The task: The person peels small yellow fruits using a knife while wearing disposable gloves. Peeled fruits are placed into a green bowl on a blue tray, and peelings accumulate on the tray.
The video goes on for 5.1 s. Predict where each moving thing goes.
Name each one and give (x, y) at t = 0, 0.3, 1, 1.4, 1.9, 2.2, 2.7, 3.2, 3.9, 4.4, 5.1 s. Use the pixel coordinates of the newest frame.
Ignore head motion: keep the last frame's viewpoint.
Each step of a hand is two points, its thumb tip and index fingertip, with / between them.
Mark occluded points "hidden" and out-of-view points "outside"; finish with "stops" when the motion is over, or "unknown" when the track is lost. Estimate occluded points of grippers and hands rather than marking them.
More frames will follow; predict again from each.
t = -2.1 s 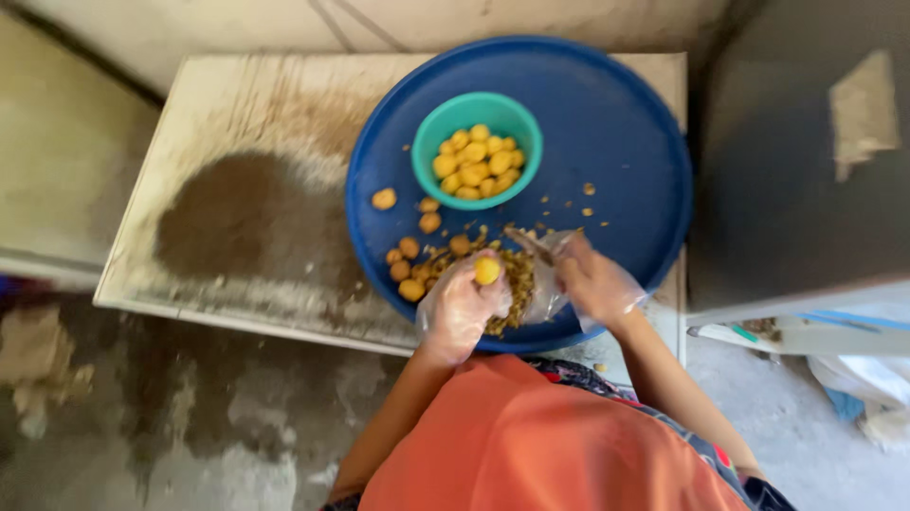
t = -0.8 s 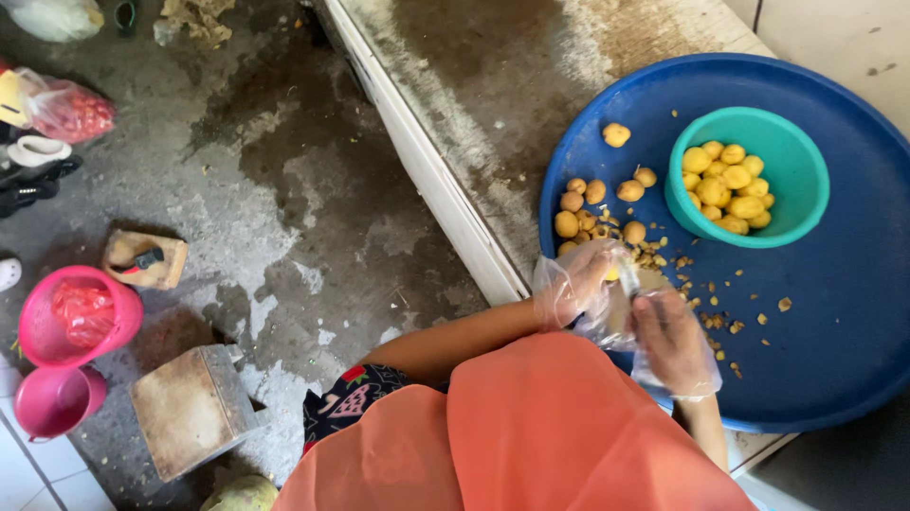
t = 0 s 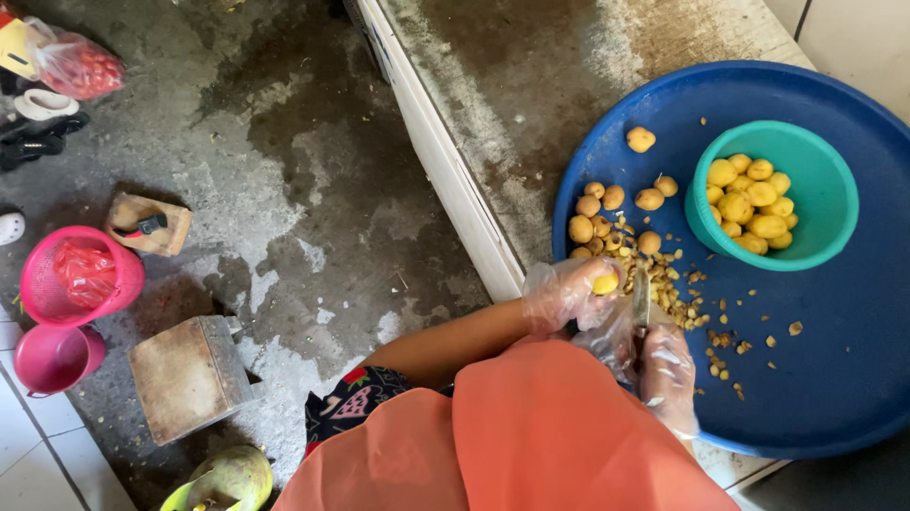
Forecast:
small knife: (640, 305) (649, 289) (661, 298) (659, 311) (662, 305) (660, 303) (667, 304) (686, 306) (686, 311) (668, 315) (694, 309)
small yellow fruit: (604, 282) (607, 285) (616, 274) (647, 282) (657, 282) (652, 280) (651, 282) (658, 286) (660, 283) (661, 283) (671, 291)
left hand: (610, 269)/(617, 285) (610, 263)/(620, 277) (613, 245)/(625, 269) (634, 250)/(652, 277) (659, 249)/(669, 285) (655, 248)/(653, 274) (646, 252)/(657, 282) (665, 260)/(675, 279) (662, 241)/(678, 277) (661, 248)/(675, 282) (683, 296)/(685, 262)
right hand: (643, 326)/(633, 332) (659, 308)/(649, 300) (670, 311)/(664, 319) (668, 327)/(675, 326) (667, 326)/(679, 329) (665, 328)/(673, 326) (668, 329)/(709, 315) (690, 325)/(699, 327) (687, 326)/(700, 332) (675, 331)/(692, 333) (697, 332)/(706, 331)

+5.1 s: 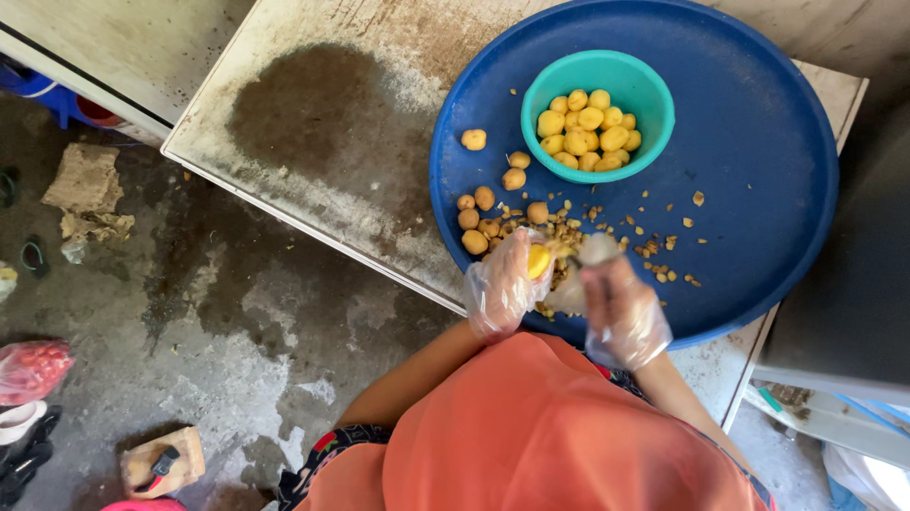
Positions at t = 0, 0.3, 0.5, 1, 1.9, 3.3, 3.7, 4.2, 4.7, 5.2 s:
small knife: (573, 260) (562, 270) (563, 273) (563, 277) (557, 270) (573, 266) (579, 260) (597, 258) (581, 271) (585, 263)
small yellow fruit: (537, 260) (541, 266) (541, 263) (542, 265) (549, 251) (547, 259) (543, 253) (548, 255) (565, 253) (562, 247)
left hand: (550, 257)/(530, 231) (539, 242)/(551, 252) (543, 254)/(549, 257) (556, 275)/(547, 248) (530, 227)/(557, 252) (554, 265)/(550, 239) (548, 258)/(544, 236) (552, 260)/(551, 244) (551, 253)/(566, 235) (558, 247)/(575, 224)
right hand: (588, 277)/(593, 272) (578, 286)/(581, 282) (578, 289)/(583, 280) (580, 292)/(582, 290) (577, 289)/(589, 269) (588, 279)/(597, 276) (594, 277)/(601, 277) (606, 269)/(612, 271) (594, 293)/(601, 286) (599, 285)/(600, 287)

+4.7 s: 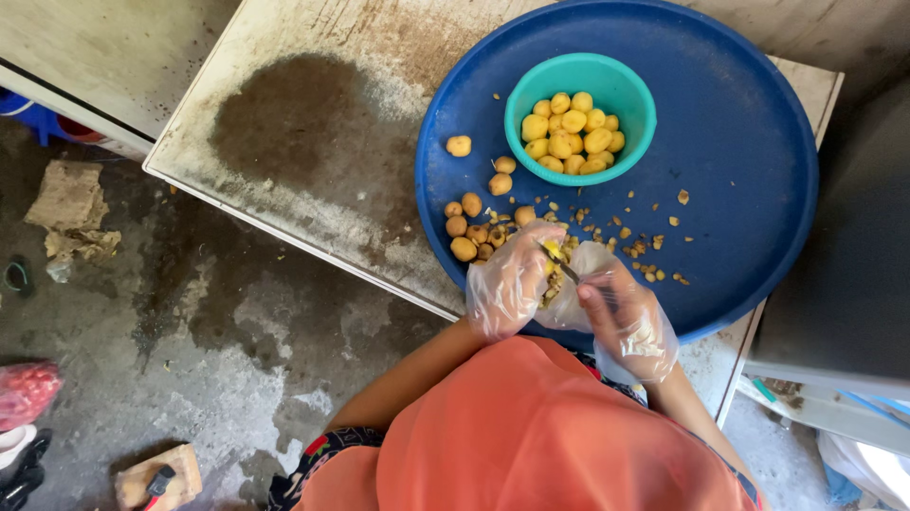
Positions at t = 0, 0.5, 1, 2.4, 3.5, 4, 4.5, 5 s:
small knife: (567, 270) (571, 262) (555, 264) (556, 271) (586, 262) stops
small yellow fruit: (550, 253) (548, 246) (542, 241) (546, 250) (535, 261) (541, 276) (549, 275) (549, 271)
left hand: (536, 253)/(551, 235) (543, 247)/(559, 224) (549, 268)/(541, 235) (551, 267)/(551, 245) (546, 262)/(531, 245) (546, 273)/(546, 257) (546, 264)/(548, 258) (541, 258)/(547, 252)
right hand: (581, 291)/(588, 285) (586, 283)/(587, 285) (571, 284)/(580, 276) (571, 288)/(582, 284) (597, 278)/(605, 272) (592, 274)/(601, 273) (590, 281)/(596, 279) (592, 280)/(596, 279)

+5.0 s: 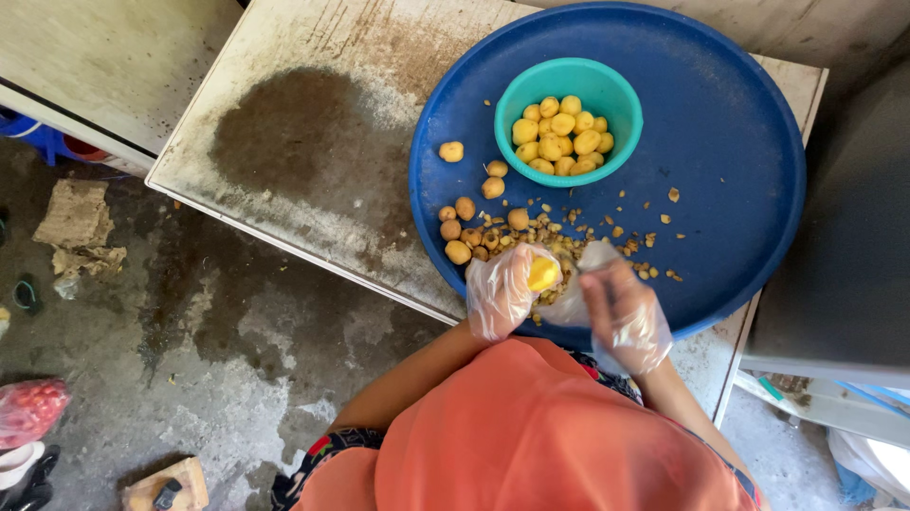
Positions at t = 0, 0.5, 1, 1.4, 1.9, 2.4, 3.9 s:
small knife: (576, 267) (546, 277) (571, 265) (550, 279) (561, 274) (563, 275) (573, 262)
left hand: (536, 260)/(541, 254) (535, 258)/(545, 255) (551, 268)/(530, 243) (545, 268)/(534, 248) (546, 277)/(530, 248) (547, 267)/(535, 245) (519, 235)/(549, 252)
right hand: (585, 281)/(590, 279) (563, 293)/(573, 288) (581, 281)/(590, 275) (563, 295)/(577, 287) (572, 288)/(582, 284) (579, 290)/(588, 285) (586, 279)/(596, 272)

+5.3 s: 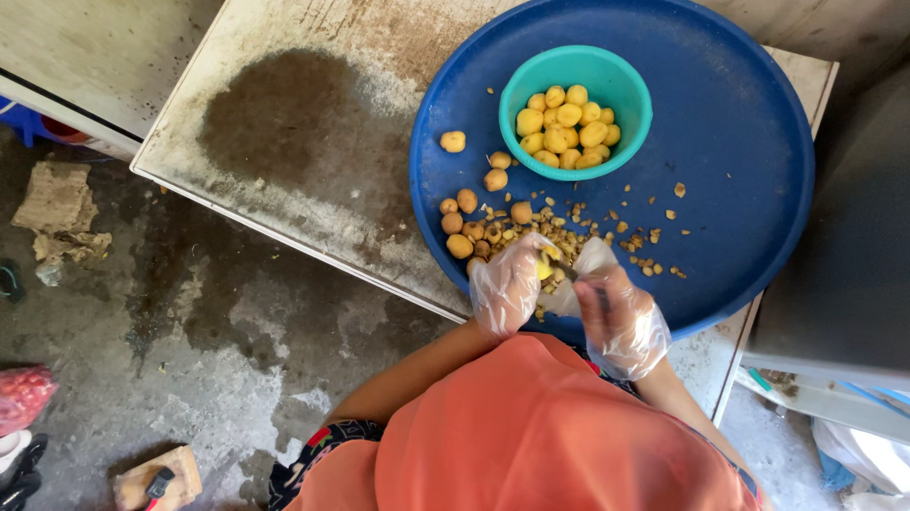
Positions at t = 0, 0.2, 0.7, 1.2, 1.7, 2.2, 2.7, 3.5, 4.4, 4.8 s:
small knife: (567, 271) (588, 260) (583, 273) (578, 276) (589, 276) (565, 277) (578, 270) (597, 260) (600, 276) (596, 281)
small yellow fruit: (543, 264) (544, 261) (545, 263) (546, 268) (548, 266) (549, 260) (547, 261) (558, 252) (565, 273) (548, 273)
left hand: (533, 260)/(544, 245) (531, 252)/(543, 251) (536, 252)/(545, 247) (537, 252)/(547, 244) (537, 252)/(546, 244) (539, 253)/(545, 247) (564, 268)/(549, 245) (547, 270)/(563, 242) (565, 284)/(567, 261) (541, 261)/(552, 263)
right hand: (581, 284)/(588, 280) (597, 271)/(605, 272) (593, 282)/(596, 283) (591, 289)/(591, 291) (598, 284)/(601, 290) (580, 294)/(592, 290) (599, 290)/(592, 304) (614, 270)/(609, 290) (623, 287)/(621, 311) (619, 289)/(618, 315)

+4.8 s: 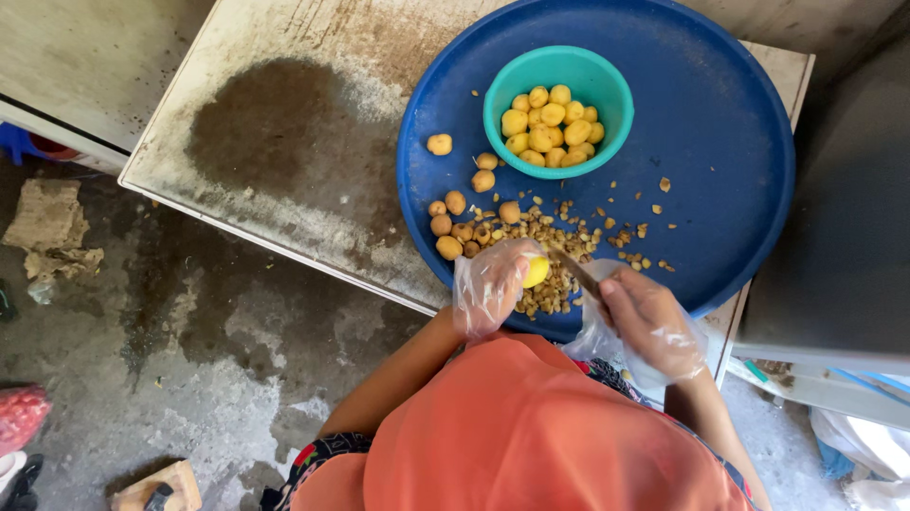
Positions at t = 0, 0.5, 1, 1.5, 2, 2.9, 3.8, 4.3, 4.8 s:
small knife: (582, 275) (579, 268) (591, 261) (600, 254) (564, 271) (582, 256) (529, 256) (570, 248) (545, 265)
small yellow fruit: (533, 270) (524, 255) (517, 149) (549, 134) stops
left hand: (525, 258)/(538, 260) (521, 251)/(529, 260) (502, 143)/(514, 147) (429, 150)/(431, 129) (460, 199)/(457, 174) (463, 177)/(473, 175) (511, 245)/(512, 228) (521, 246)/(516, 232) (519, 238)/(522, 230)
right hand: (604, 283)/(605, 309) (599, 273)/(602, 297) (611, 272)/(602, 292) (603, 269)/(615, 268) (587, 281)/(597, 286) (604, 271)/(606, 281) (549, 275)/(552, 272) (582, 261)/(584, 261) (565, 286)/(589, 272)

